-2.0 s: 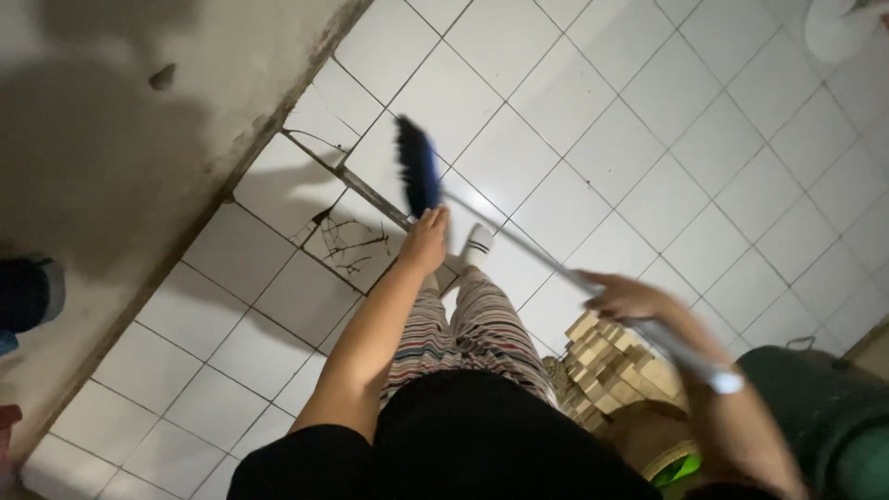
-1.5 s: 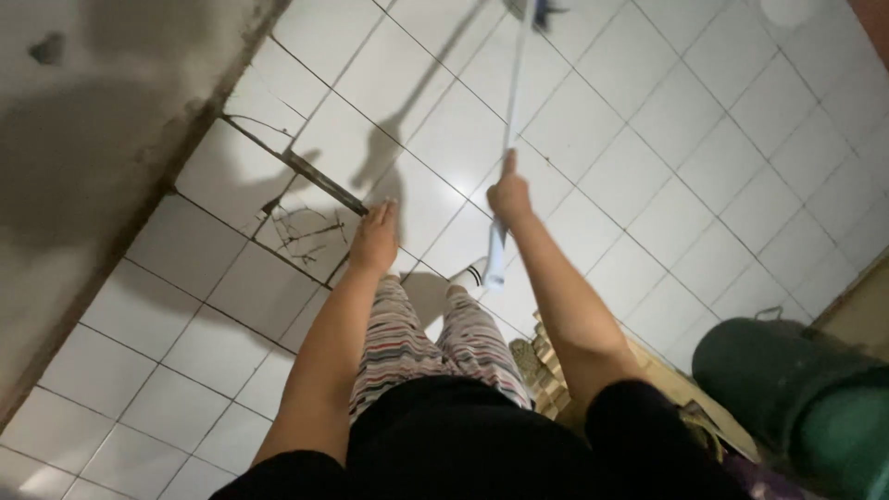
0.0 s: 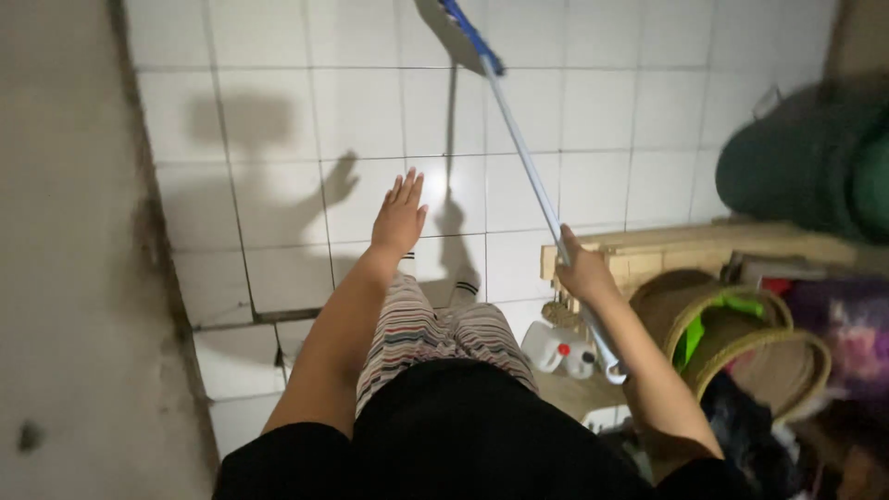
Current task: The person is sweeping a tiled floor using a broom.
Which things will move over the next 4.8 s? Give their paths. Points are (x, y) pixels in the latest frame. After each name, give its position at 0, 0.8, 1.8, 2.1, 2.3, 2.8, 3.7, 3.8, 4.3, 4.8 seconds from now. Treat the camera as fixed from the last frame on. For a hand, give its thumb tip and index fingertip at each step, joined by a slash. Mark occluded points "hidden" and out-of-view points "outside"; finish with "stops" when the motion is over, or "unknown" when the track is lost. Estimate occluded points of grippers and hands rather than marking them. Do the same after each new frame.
blue broom with black bristles and a pale handle: (525, 160) (489, 153) (652, 248) (613, 152) (637, 138) (775, 207) (823, 137) (842, 174) (847, 92) outside
left hand: (427, 205)/(422, 173) (453, 216)/(471, 178) (621, 274)/(614, 279) (583, 185)/(586, 180) (608, 198)/(606, 194) (712, 251)/(707, 254) (785, 230)/(789, 221) (772, 247)/(781, 245) (762, 140)/(784, 139) (700, 76)/(708, 61)
right hand: (559, 268)/(566, 220) (478, 221)/(481, 203) (695, 335)/(692, 346) (663, 278)/(667, 259) (747, 283)/(749, 266) (817, 246)/(804, 268) outside outside outside (876, 101)/(853, 106)

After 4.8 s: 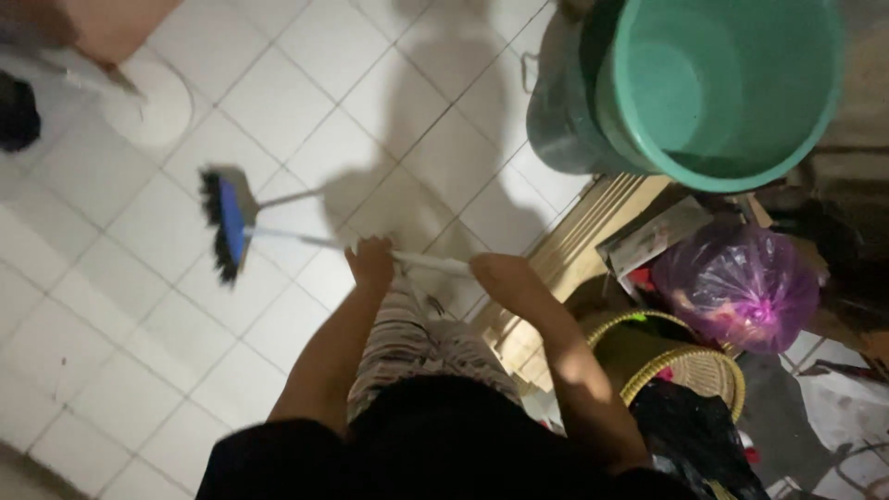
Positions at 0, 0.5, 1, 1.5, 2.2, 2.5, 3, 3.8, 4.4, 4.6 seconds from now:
blue broom with black bristles and a pale handle: (326, 243) (524, 105) outside outside outside outside (245, 58) outside outside outside
left hand: (387, 251)/(384, 233) (556, 156)/(558, 152) (519, 61)/(508, 59) (461, 69)/(468, 75) outside outside (319, 92)/(311, 89) outside outside outside
right hand: (469, 266)/(467, 264) (587, 167)/(589, 155) (481, 22)/(489, 37) (529, 42)/(532, 43) outside outside outside/(358, 5) outside outside outside

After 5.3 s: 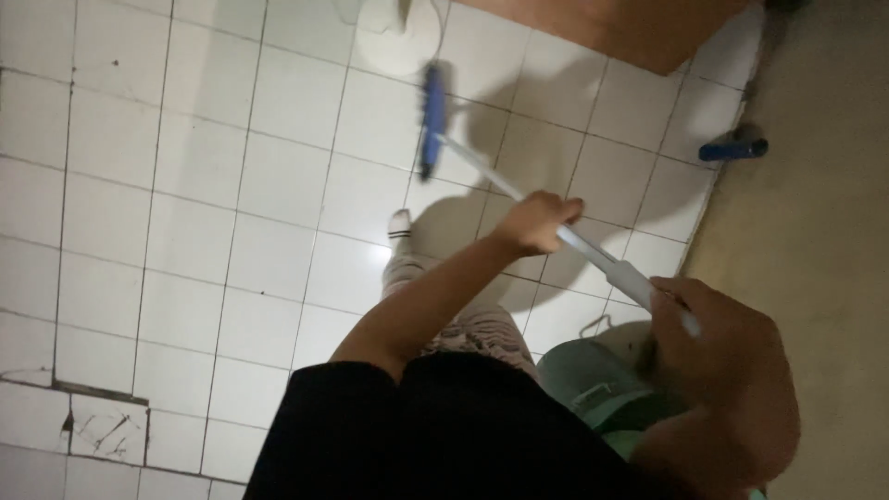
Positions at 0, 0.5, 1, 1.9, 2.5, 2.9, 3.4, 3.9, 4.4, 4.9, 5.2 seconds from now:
blue broom with black bristles and a pale handle: (511, 192) (290, 99) (237, 13) outside outside outside outside outside (285, 13) (306, 54) (318, 71)
left hand: (570, 221)/(573, 210) (353, 144)/(357, 139) (287, 28)/(284, 28) outside outside outside outside outside (304, 6)/(303, 6) (328, 71)/(334, 67) (340, 96)/(351, 90)
right hand: (655, 295)/(649, 283) (332, 164)/(344, 167) (329, 42)/(333, 57) outside outside (416, 14)/(421, 17) (413, 72)/(420, 76) outside outside outside (387, 47)/(407, 58)

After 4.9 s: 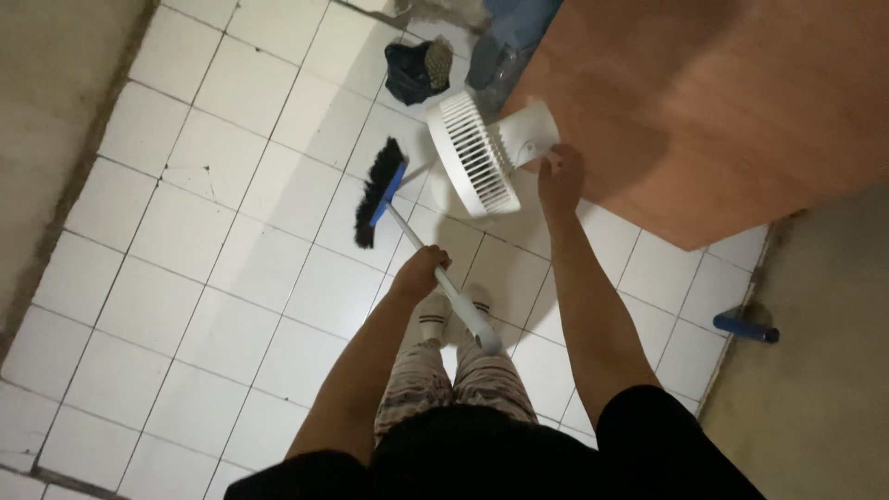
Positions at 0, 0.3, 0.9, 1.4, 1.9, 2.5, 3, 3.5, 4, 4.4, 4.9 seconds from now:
blue broom with black bristles and a pale handle: (424, 253) (426, 259) (532, 347) (410, 221) (433, 194) (345, 189) (253, 303) (298, 432) (323, 279) (321, 316) (396, 411)
left hand: (439, 269)/(445, 267) (440, 282)/(449, 278) (567, 347)/(559, 347) (430, 271)/(433, 250) (469, 210)/(467, 205) (376, 215)/(386, 210) (339, 282)/(330, 288) (347, 389)/(348, 385) (381, 247)/(380, 244) (385, 278)/(392, 278) (442, 361)/(448, 349)
right hand: (545, 155)/(553, 150) (511, 291)/(520, 292) (624, 488)/(632, 472) (453, 320)/(462, 306) (438, 240)/(460, 262) (373, 261)/(392, 254) (400, 321)/(398, 317) (370, 385)/(366, 379) (400, 294)/(396, 277) (458, 318)/(431, 289) (461, 363)/(443, 361)

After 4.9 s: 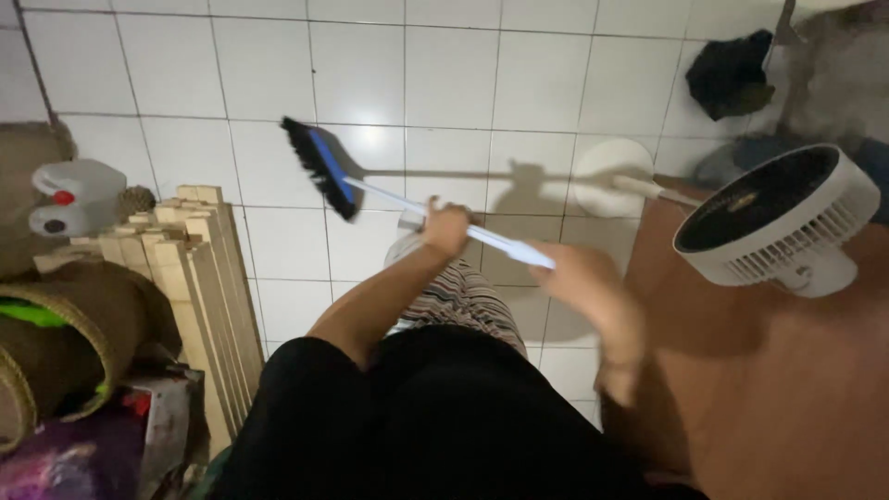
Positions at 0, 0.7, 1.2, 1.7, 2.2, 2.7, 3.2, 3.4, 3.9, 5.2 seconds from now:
blue broom with black bristles and a pale handle: (414, 207) (596, 115) (292, 171) outside outside outside outside outside outside outside
left hand: (468, 229)/(480, 230) (627, 152)/(609, 134) (357, 184)/(367, 169) (328, 9)/outside outside outside outside outside outside outside
right hand: (535, 267)/(520, 244) (620, 258)/(634, 229) (378, 182)/(364, 157) outside outside outside outside outside outside outside

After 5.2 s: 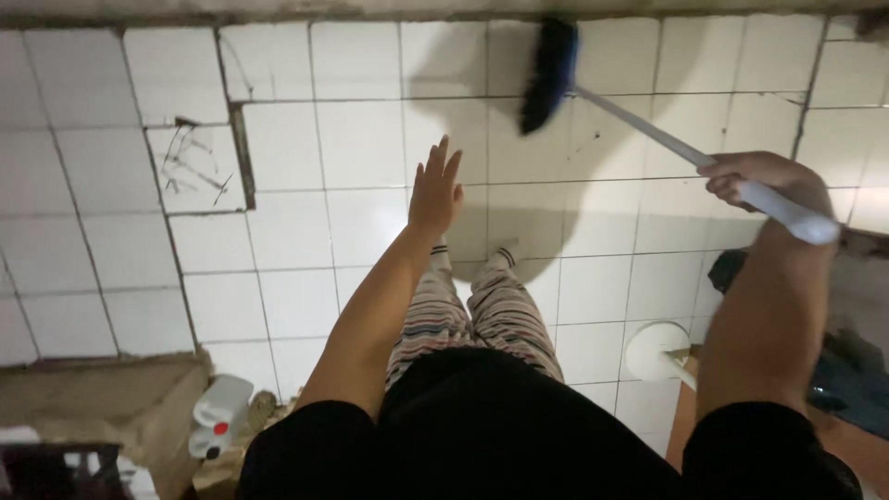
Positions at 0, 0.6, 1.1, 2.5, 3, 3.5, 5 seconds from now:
blue broom with black bristles and a pale handle: (660, 137) (625, 192) (761, 144) (790, 210) (674, 257) (563, 344) (810, 328)
left hand: (457, 184)/(455, 147) (510, 183)/(519, 151) (548, 195)/(553, 168) (575, 216)/(586, 190) (550, 240)/(560, 214) (521, 290)/(526, 267) (642, 340)/(654, 322)
right hand: (720, 167)/(708, 171) (690, 281)/(665, 263) (811, 178)/(802, 162) (770, 252)/(764, 238) (692, 344)/(681, 318) (605, 408)/(593, 376) (772, 365)/(771, 376)

